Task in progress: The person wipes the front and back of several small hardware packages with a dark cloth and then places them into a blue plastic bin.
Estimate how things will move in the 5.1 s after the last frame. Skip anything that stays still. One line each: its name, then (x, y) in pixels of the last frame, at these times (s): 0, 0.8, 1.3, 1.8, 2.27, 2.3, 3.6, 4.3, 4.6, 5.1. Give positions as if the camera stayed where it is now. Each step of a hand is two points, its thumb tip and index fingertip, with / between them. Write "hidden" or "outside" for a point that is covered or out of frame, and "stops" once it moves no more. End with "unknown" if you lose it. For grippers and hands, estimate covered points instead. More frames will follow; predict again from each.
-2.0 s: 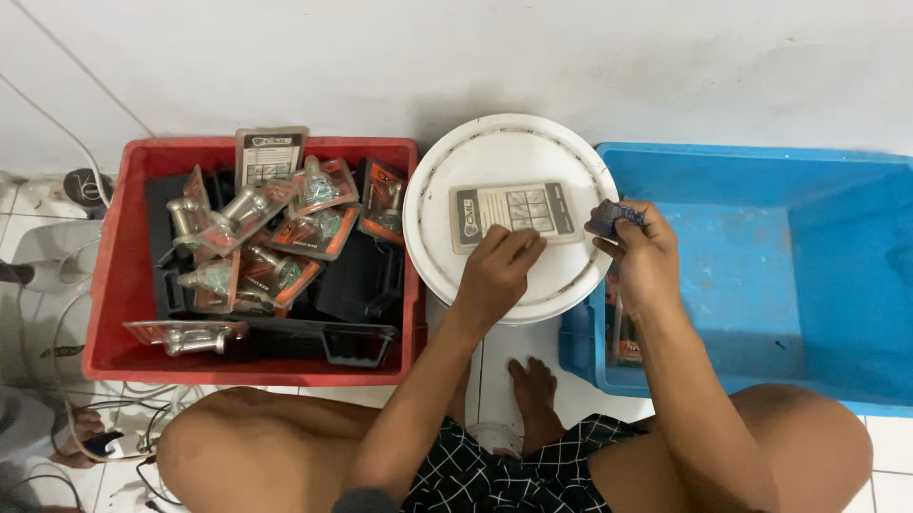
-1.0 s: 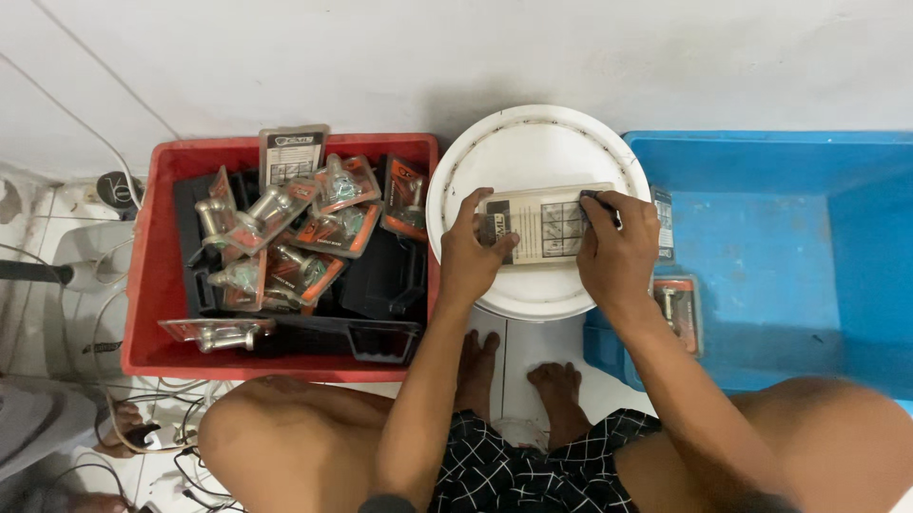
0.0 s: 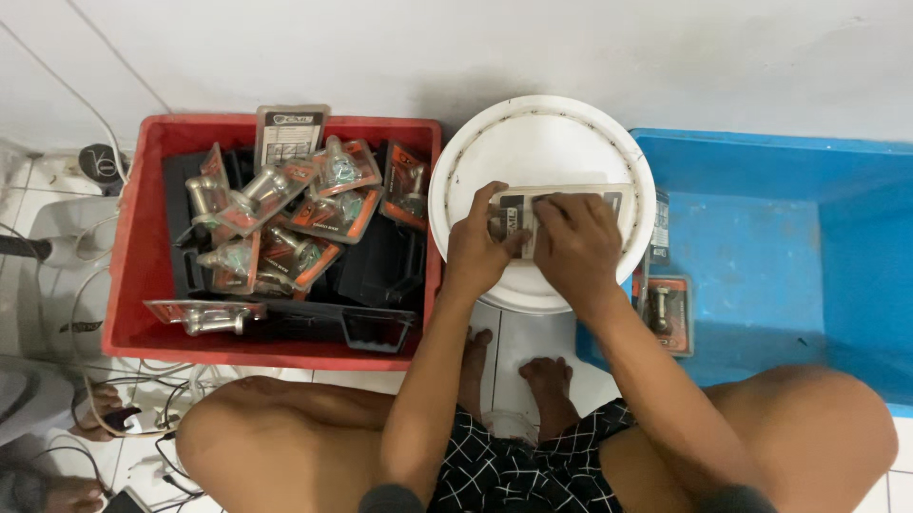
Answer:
dark blue patterned cloth: (546, 204) (569, 199) (592, 193) (524, 208) (518, 237) (518, 239) (614, 238) (623, 215) (620, 238) (619, 203)
left hand: (526, 235)/(506, 188) (527, 240)/(501, 200) (531, 241)/(501, 196) (514, 249)/(497, 184) (492, 237)/(492, 182) (491, 237)/(492, 183) (535, 234)/(495, 179) stops
right hand: (550, 215)/(538, 209) (567, 212)/(553, 201) (591, 209)/(581, 194) (533, 231)/(517, 221) (523, 261)/(507, 253) (522, 264)/(507, 257) (633, 246)/(614, 236) (622, 236)/(607, 221) (625, 256)/(603, 248) (633, 227)/(623, 203)

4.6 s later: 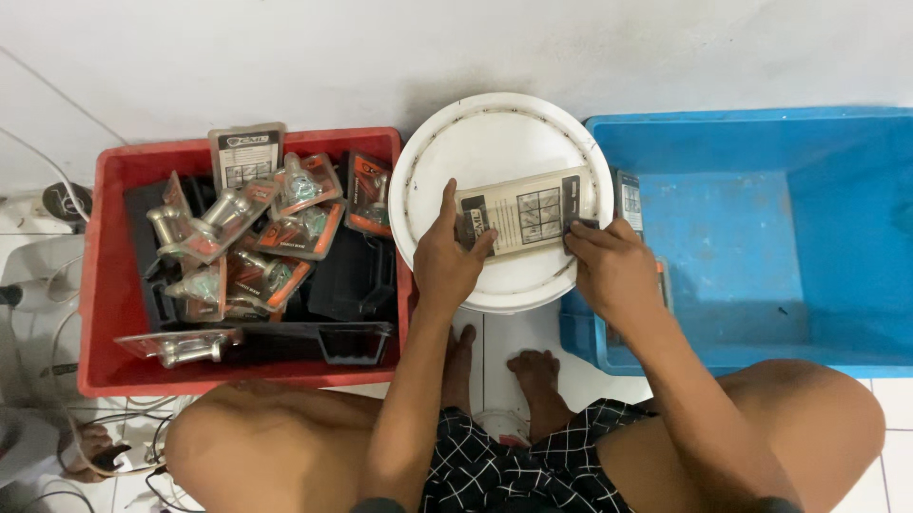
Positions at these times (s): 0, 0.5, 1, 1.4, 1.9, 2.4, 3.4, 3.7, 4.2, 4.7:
orange blister pack with metal door stop: (525, 214) (522, 213) (524, 212) (520, 213) (524, 212) (487, 206) (570, 239) (680, 235) (665, 295) (639, 288)
dark blue patterned cloth: (582, 229) (577, 194) (566, 192) (542, 218) (538, 233) (579, 197) (568, 198) stops
left hand: (493, 234)/(450, 182) (493, 236)/(451, 179) (492, 236)/(451, 180) (492, 235)/(454, 179) (492, 237)/(454, 180) (443, 233)/(407, 189) (570, 294)/(593, 295) (677, 304)/(688, 304) (663, 344)/(670, 302) (648, 340)/(644, 332)
right hand: (586, 248)/(564, 242) (590, 218)/(578, 195) (581, 220)/(567, 196) (551, 235)/(536, 217) (547, 239)/(531, 224) (608, 193)/(597, 167) (601, 219)/(590, 188) (690, 243)/(713, 201) (679, 294)/(680, 275) (644, 285)/(666, 284)

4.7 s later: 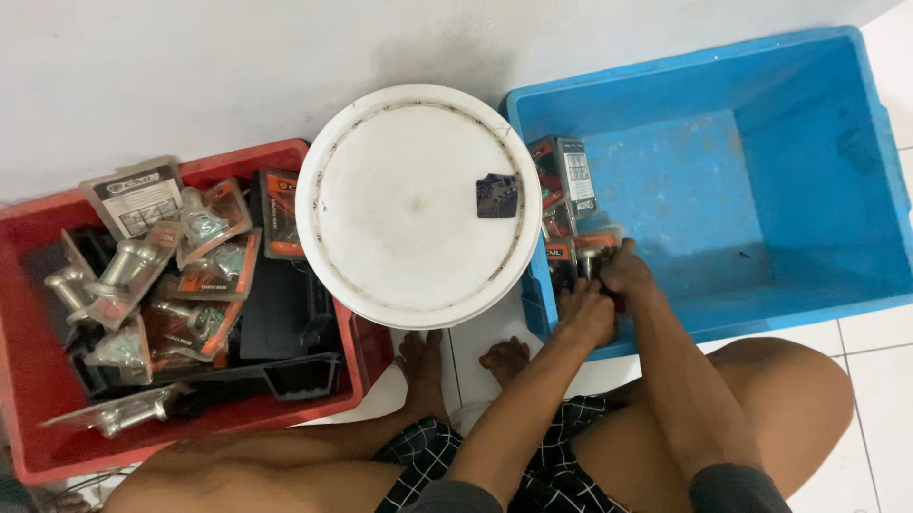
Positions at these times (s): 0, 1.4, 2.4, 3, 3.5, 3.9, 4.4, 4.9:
orange blister pack with metal door stop: (596, 259) (584, 278) stops
dark blue patterned cloth: (496, 195) (496, 195) (496, 195) (496, 195) (494, 189) (493, 184) (460, 244) (411, 251)
orange blister pack with metal door stop: (211, 219) (211, 219) (204, 211) (341, 233) (397, 238) (398, 227) (376, 229) (376, 229)
left hand: (607, 317)/(603, 307) (127, 295)/(100, 284) (181, 265)/(177, 258) (265, 308)/(260, 283) (363, 280)/(361, 278) (385, 269)/(381, 264) (418, 294)/(393, 238) (397, 276)/(397, 262)
right hand: (602, 254)/(624, 248) (136, 278)/(157, 227) (148, 242)/(178, 205) (346, 258)/(313, 214) (435, 203)/(420, 178) (490, 207)/(485, 162) (471, 245)/(460, 239) (451, 228)/(453, 238)

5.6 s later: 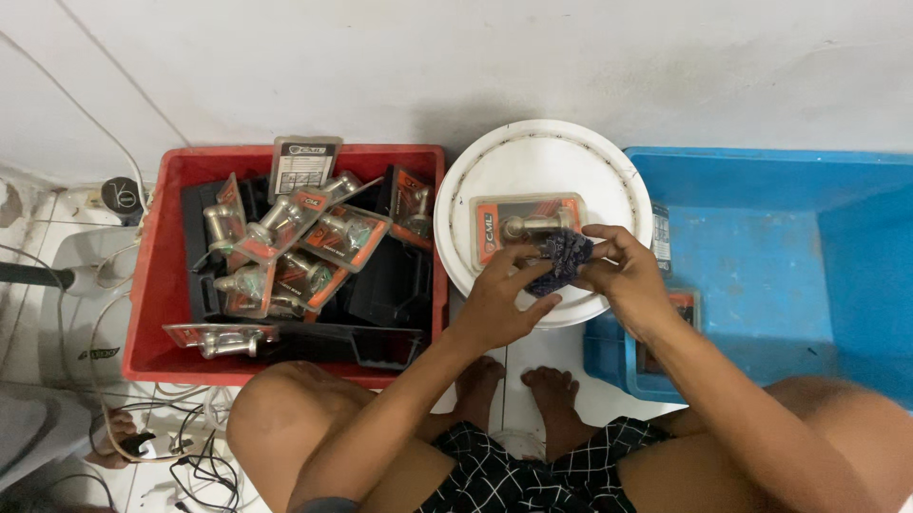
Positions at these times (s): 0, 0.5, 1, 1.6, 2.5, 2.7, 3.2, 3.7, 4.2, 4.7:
dark blue patterned cloth: (561, 261) (550, 276) (544, 268) (546, 265) (521, 266) (521, 266) (565, 297) (536, 304) (543, 282) (544, 223)
left hand: (555, 292)/(550, 265) (543, 269)/(536, 267) (538, 266)/(539, 263) (495, 259)/(493, 263) (478, 254)/(483, 250) (486, 262)/(496, 250) (537, 331)/(560, 316) (511, 276)/(521, 263) (443, 231)/(444, 241) (422, 229)/(431, 231)
right hand: (577, 270)/(583, 231) (570, 279)/(563, 245) (556, 274)/(562, 250) (597, 255)/(597, 236) (614, 224)/(591, 225) (575, 259)/(589, 244) (643, 226)/(585, 209) (559, 332)/(538, 280) (603, 304)/(584, 280) (657, 208)/(664, 188)

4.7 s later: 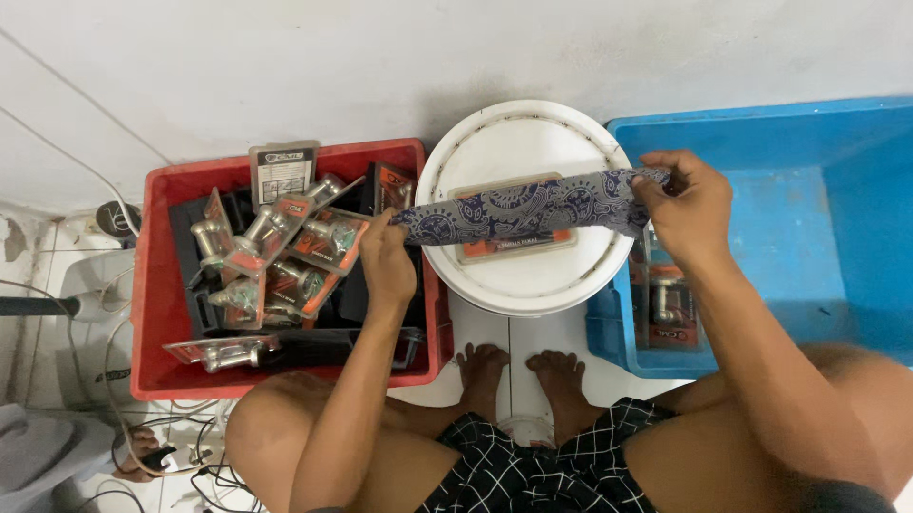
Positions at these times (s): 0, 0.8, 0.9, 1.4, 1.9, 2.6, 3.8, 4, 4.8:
dark blue patterned cloth: (525, 209) (518, 242) (523, 233) (542, 258) (536, 268) (525, 265) (548, 250) (565, 236) (525, 264)
left hand: (401, 227)/(411, 228) (464, 263)/(473, 244) (468, 258)/(481, 245) (514, 264)/(502, 221) (521, 271)/(519, 248) (517, 265)/(513, 248) (503, 248)/(487, 217) (489, 253)/(488, 214) (516, 278)/(506, 217)
right hand: (641, 183)/(647, 161) (589, 214)/(586, 210) (590, 219)/(587, 217) (544, 260)/(558, 240) (537, 260)/(538, 245) (533, 274)/(528, 244) (543, 256)/(547, 246) (565, 248)/(561, 224) (544, 262)/(528, 268)

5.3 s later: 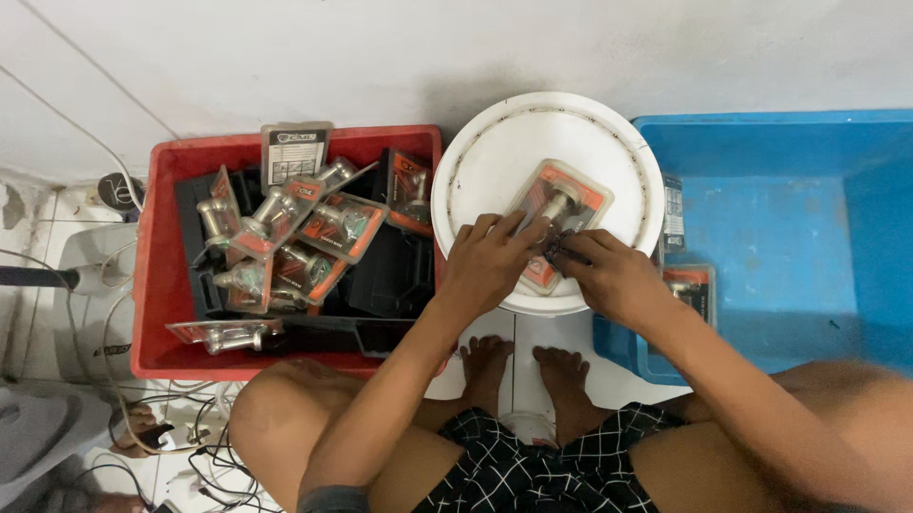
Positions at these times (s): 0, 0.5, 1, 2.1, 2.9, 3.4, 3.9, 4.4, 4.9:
dark blue patterned cloth: (553, 248) (575, 231) (614, 236) (656, 212) (611, 215) (569, 241) (563, 241) (573, 228) (574, 237)
right hand: (576, 264)/(561, 266) (593, 221)/(595, 217) (636, 192)/(632, 199) (727, 140)/(725, 165) (567, 263)/(563, 257) (555, 271)/(572, 229) (560, 251)/(562, 227) (547, 261)/(559, 240) (572, 236)/(575, 226)

